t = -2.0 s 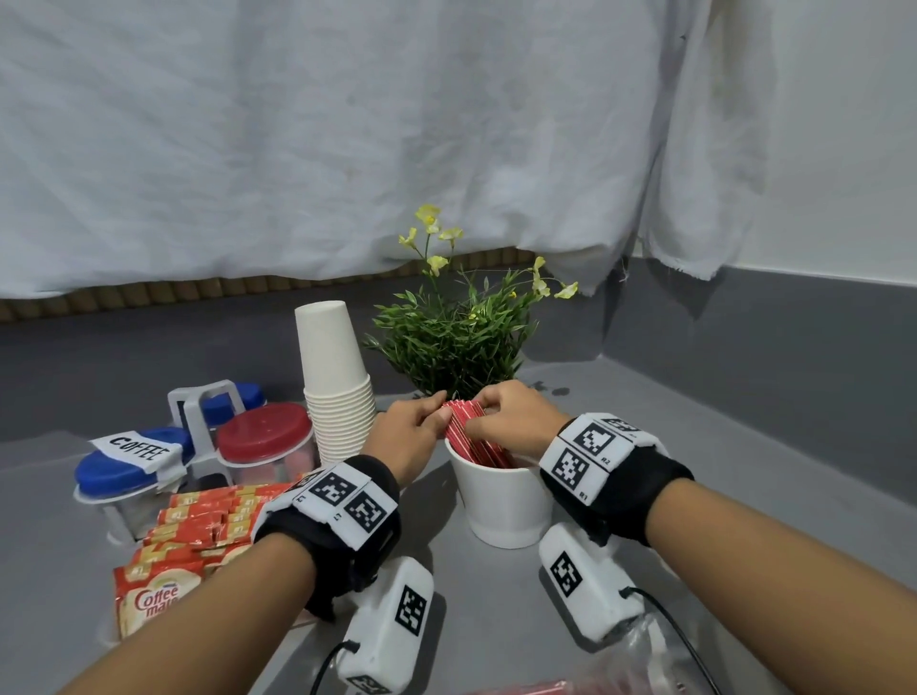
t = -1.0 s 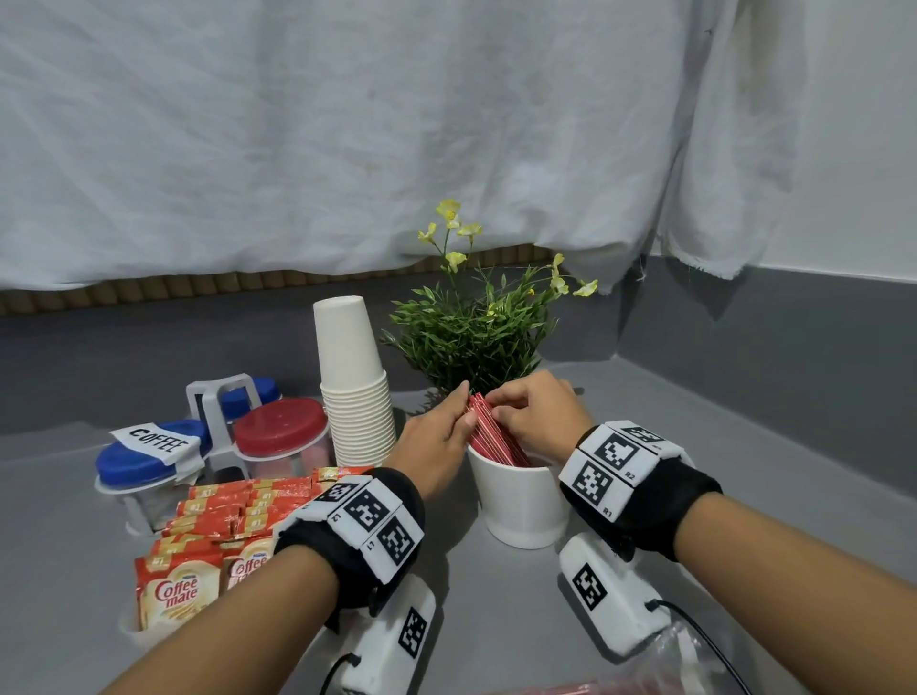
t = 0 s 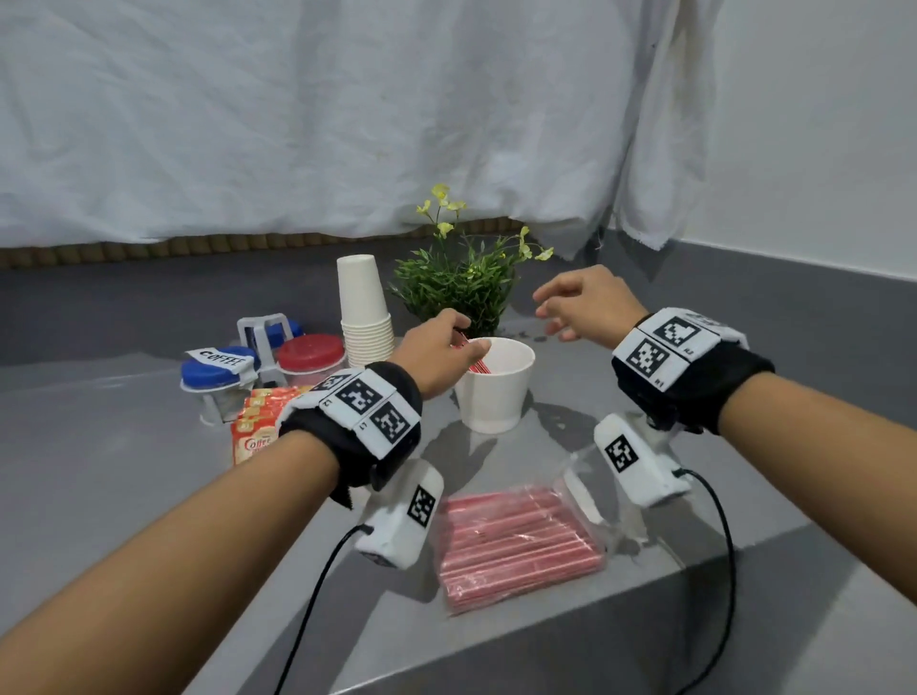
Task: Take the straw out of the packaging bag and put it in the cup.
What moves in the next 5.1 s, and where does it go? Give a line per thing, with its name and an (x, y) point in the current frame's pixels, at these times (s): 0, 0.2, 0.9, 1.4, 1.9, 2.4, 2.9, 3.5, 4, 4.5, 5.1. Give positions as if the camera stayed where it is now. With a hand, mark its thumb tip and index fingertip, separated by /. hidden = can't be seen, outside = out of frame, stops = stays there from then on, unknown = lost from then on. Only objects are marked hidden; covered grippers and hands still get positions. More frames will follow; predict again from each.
clear plastic bag of red straws: (519, 542) (519, 542) (528, 518) (525, 519) (532, 516) (532, 512) (532, 514) (521, 518) stops
bunch of red striped straws: hidden hidden hidden hidden (546, 509) (550, 499) (572, 470) (591, 452) (593, 460) (621, 415) (627, 468)
left hand: (487, 336)/(470, 320) (516, 394)/(498, 378) (545, 557)/(502, 492) (536, 543)/(493, 499) (527, 536)/(492, 502) (517, 526)/(489, 502) (513, 526)/(487, 506) (512, 535)/(488, 510) stops
right hand: (549, 305)/(530, 303) (581, 358)/(571, 364) (558, 492)/(554, 468) (567, 496)/(556, 515) (582, 511)/(566, 499) (585, 484)/(583, 478) (582, 441)/(590, 437) (552, 406)/(562, 460) (540, 441)/(574, 487) (576, 419)/(601, 448) (607, 470)/(619, 505)

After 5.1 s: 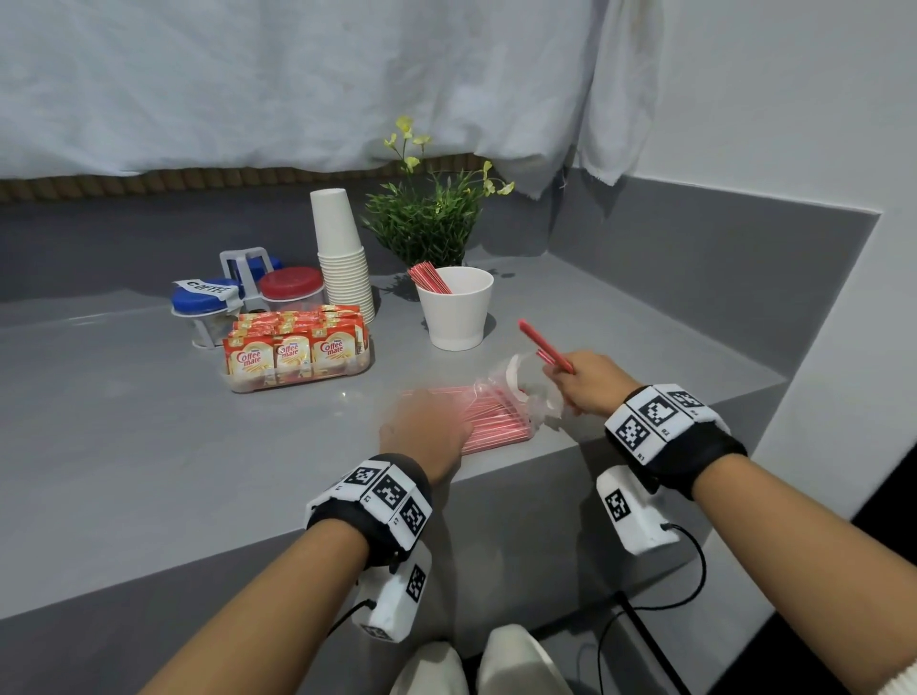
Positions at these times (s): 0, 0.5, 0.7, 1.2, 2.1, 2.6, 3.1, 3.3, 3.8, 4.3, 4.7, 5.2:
clear plastic bag of red straws: (483, 416) (466, 415) (461, 424) stops
bunch of red striped straws: (559, 361) (503, 267) (478, 344) (476, 259) (445, 258) (434, 273) (439, 278) (435, 281) (439, 279) (437, 280) (442, 280) hidden
left hand: (468, 417)/(450, 398) (464, 415)/(440, 382) (462, 436)/(443, 404) (440, 313)/(421, 316) (419, 276)/(413, 263) (404, 240)/(417, 251) (419, 265)/(419, 265) (411, 268)/(414, 260) (426, 264)/(419, 248) (429, 271)/(420, 253) (430, 261)/(404, 236) (445, 260)/(430, 263)
right hand: (544, 365)/(550, 389) (460, 256)/(476, 291) (441, 324)/(453, 347) (455, 227)/(456, 282) (420, 265)/(436, 285) (416, 292)/(428, 273) (431, 283)/(448, 259) (435, 286)/(440, 270) (446, 270)/(434, 246) (445, 274)/(427, 254) (452, 260)/(440, 242) (494, 239)/(480, 238)

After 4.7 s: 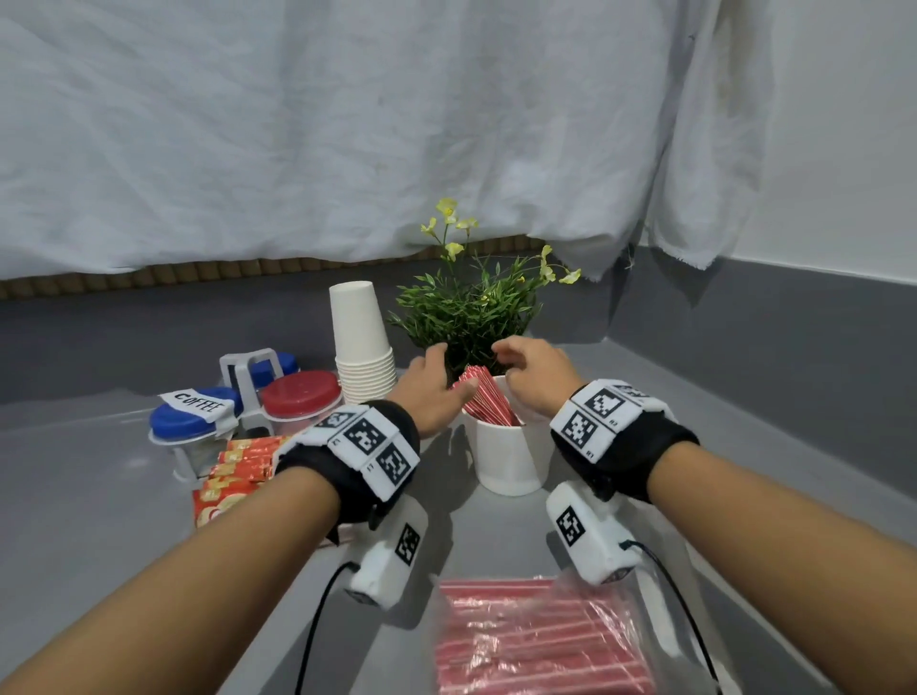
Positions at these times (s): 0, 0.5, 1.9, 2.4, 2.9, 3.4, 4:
clear plastic bag of red straws: (537, 638) (537, 638) (554, 607) (542, 612) (545, 609) (560, 609) (559, 607)
left hand: (477, 378)/(443, 341) (510, 408)/(482, 400) (540, 683)/(498, 618) outside/(502, 620) (538, 691)/(496, 622) (538, 694)/(520, 612) outside/(515, 614)
right hand: (507, 374)/(489, 347) (582, 369)/(564, 372) (608, 600)/(617, 627) (634, 652)/(597, 642) (642, 669)/(601, 632) (653, 635)/(626, 604) (634, 555)/(665, 561)

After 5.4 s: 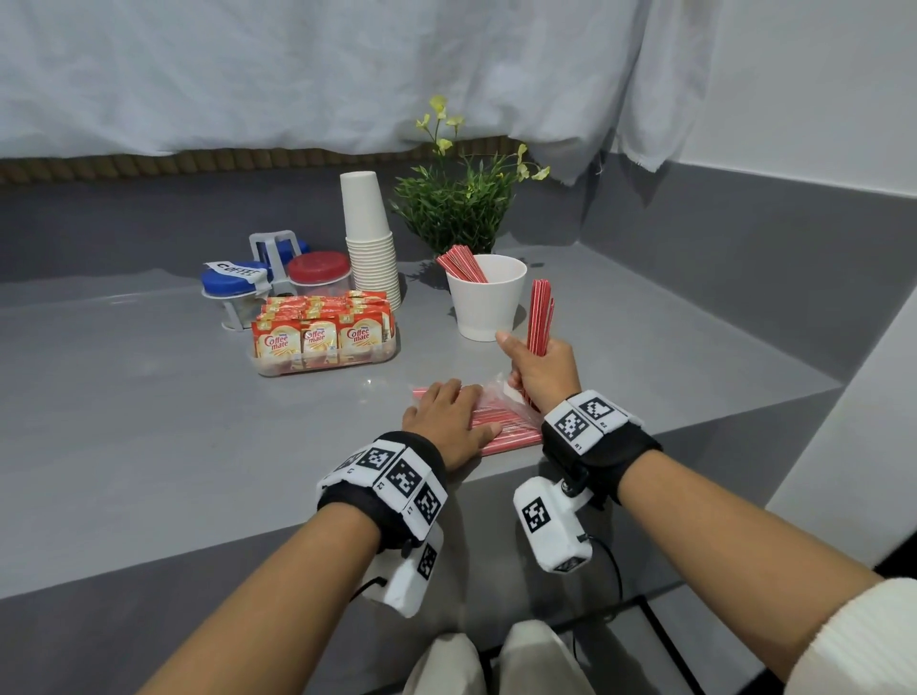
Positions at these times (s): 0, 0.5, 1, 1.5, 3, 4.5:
bunch of red striped straws: (537, 337) (544, 244) (501, 204) (475, 243) (471, 267) hidden
left hand: (496, 422)/(479, 384) (485, 296)/(472, 284) (451, 245)/(438, 234) (447, 265)/(441, 258) (453, 250)/(450, 232) (505, 403)/(475, 378)
right hand: (500, 330)/(513, 353) (511, 220)/(521, 264) (480, 181)/(485, 219) (453, 247)/(463, 268) (477, 254)/(471, 242) (564, 388)/(559, 403)

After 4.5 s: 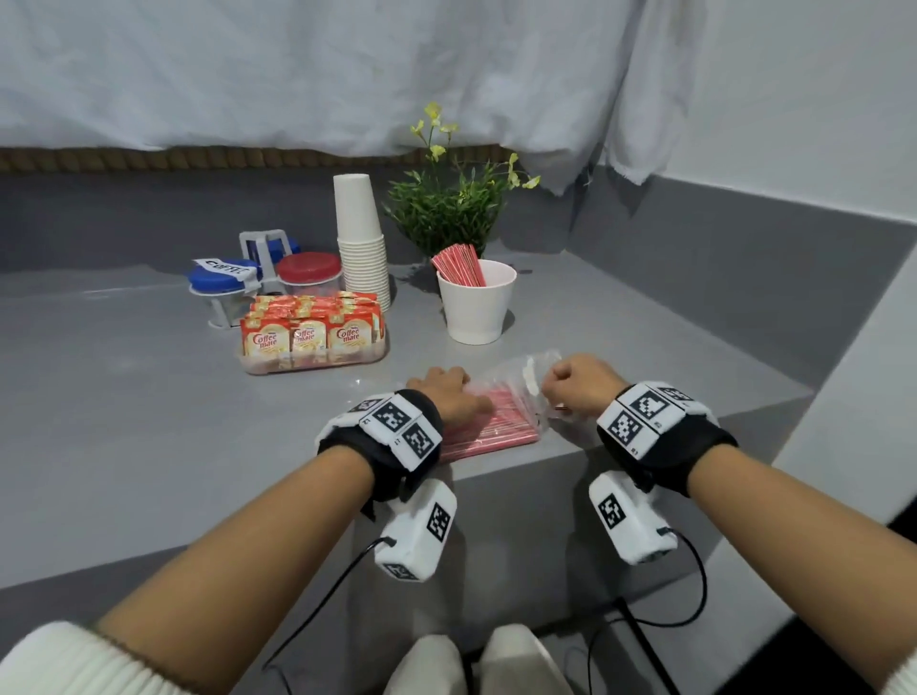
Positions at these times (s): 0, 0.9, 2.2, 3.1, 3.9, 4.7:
clear plastic bag of red straws: (494, 418) (491, 411) (499, 419) (490, 422) (469, 434) (469, 434)
bunch of red striped straws: hidden hidden (524, 351) (557, 319) (544, 229) (472, 255)
left hand: (493, 404)/(464, 379) (490, 411)/(454, 390) (490, 379)/(487, 377) (498, 440)/(494, 386) (481, 282)/(467, 249) (438, 261)/(444, 255)
right hand: (550, 390)/(545, 405) (525, 383)/(511, 385) (520, 341)/(526, 349) (545, 280)/(537, 319) (523, 189)/(522, 244) (451, 267)/(463, 274)

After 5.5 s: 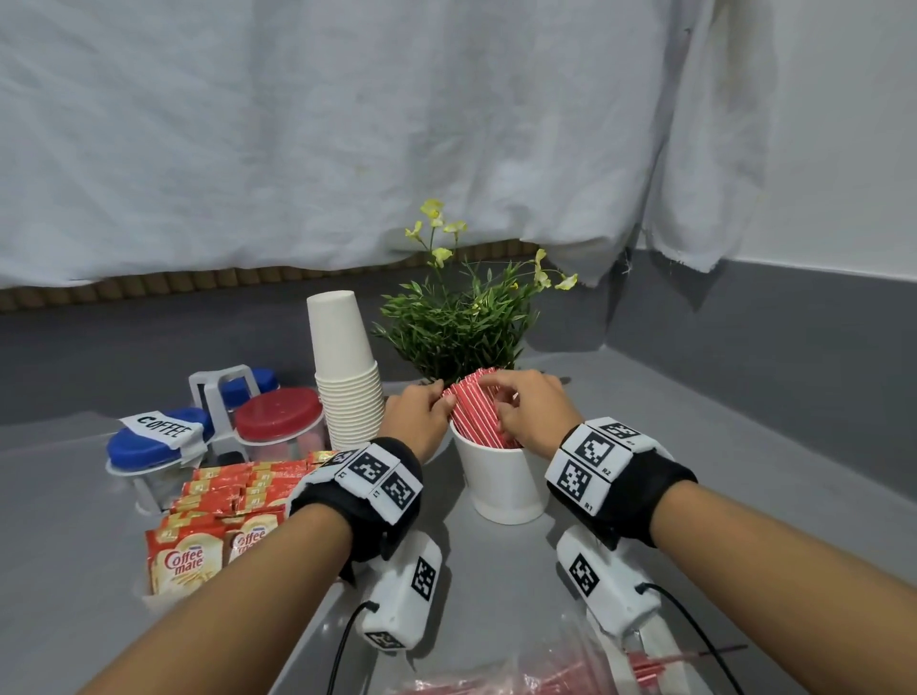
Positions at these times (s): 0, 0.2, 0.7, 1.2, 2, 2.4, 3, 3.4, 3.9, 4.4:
clear plastic bag of red straws: (523, 676) (523, 676) (523, 676) (523, 676) (546, 677) (546, 687) outside (552, 678) (555, 684) (552, 692)
bunch of red striped straws: hidden hidden hidden hidden hidden hidden outside outside outside (610, 675)
left hand: (451, 394)/(449, 391) (451, 393)/(453, 400) (450, 403)/(423, 372) (521, 624)/(493, 579) outside/(512, 652) outside/(506, 691) outside outside outside outside/(497, 691)
right hand: (500, 393)/(474, 375) (493, 401)/(467, 379) (586, 405)/(556, 412) (685, 594)/(683, 617) (599, 657)/outside outside/(563, 684) outside/(563, 685) outside/(586, 681) outside/(601, 682) (548, 670)/(562, 684)

